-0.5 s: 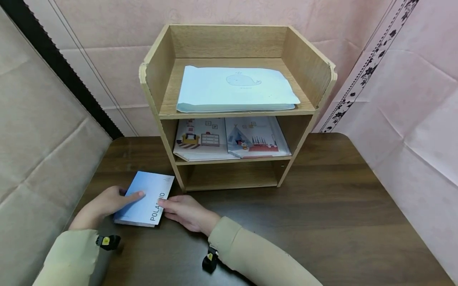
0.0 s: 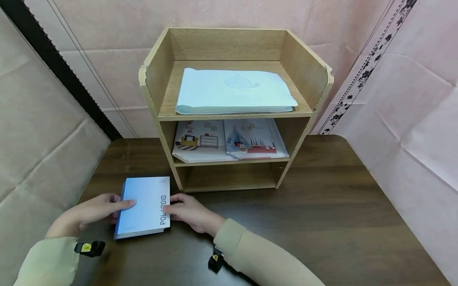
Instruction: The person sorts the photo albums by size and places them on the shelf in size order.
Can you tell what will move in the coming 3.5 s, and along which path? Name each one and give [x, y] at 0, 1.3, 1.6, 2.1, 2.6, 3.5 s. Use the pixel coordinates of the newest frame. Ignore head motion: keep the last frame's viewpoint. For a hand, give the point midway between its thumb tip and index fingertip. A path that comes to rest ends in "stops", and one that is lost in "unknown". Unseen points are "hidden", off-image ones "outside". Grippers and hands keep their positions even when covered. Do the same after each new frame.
blue Polaroid photo album: [144, 207] [195, 213] [213, 203] [219, 193] [215, 187] [212, 185]
left hand: [127, 204] [176, 212] [191, 210] [205, 201] [199, 194] [194, 195]
right hand: [163, 205] [209, 202] [226, 195] [233, 186] [227, 193] [222, 198]

